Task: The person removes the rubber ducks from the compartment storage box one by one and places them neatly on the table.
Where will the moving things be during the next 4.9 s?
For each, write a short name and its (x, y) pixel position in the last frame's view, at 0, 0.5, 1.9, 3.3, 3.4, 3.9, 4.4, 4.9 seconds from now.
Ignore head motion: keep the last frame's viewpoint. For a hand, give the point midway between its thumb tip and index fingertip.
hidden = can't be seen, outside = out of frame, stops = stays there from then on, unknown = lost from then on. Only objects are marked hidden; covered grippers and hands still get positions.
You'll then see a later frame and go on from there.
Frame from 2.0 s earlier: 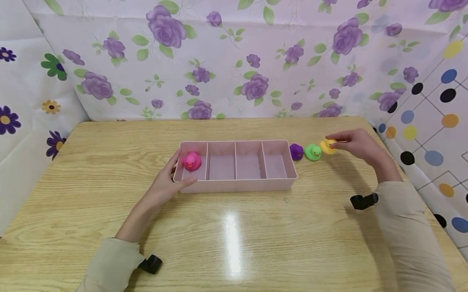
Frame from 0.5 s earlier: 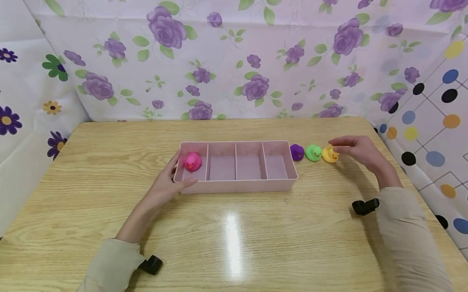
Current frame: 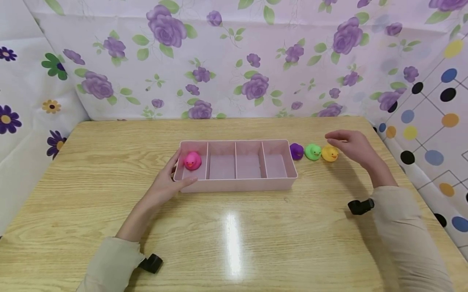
right hand: (321, 138) (303, 136) (248, 143) (199, 144) (195, 145) (186, 148) (184, 155) (185, 161)

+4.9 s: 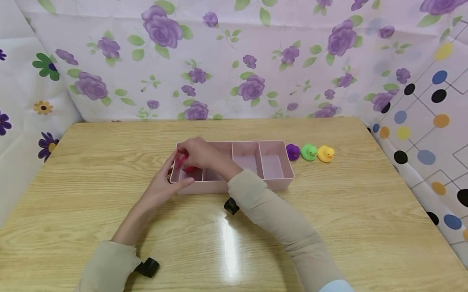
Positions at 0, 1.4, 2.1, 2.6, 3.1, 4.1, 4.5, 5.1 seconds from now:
pink rubber duck: (188, 163) (188, 165) (188, 158) (195, 154) (208, 151) (242, 142) (255, 141) (282, 138)
right hand: (181, 162) (182, 166) (184, 157) (189, 150) (201, 148) (239, 139) (252, 138) (277, 136)

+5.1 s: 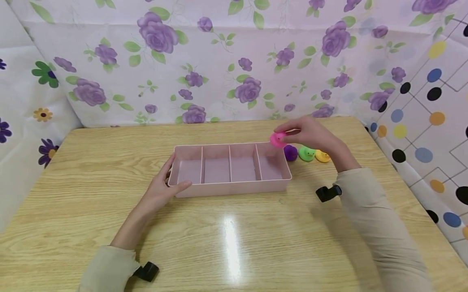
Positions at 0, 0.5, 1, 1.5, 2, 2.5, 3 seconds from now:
pink rubber duck: (278, 140) (296, 139) (314, 138) (330, 139) (342, 146) (341, 154) (340, 155)
right hand: (274, 137) (292, 136) (309, 133) (324, 135) (336, 141) (335, 149) (333, 152)

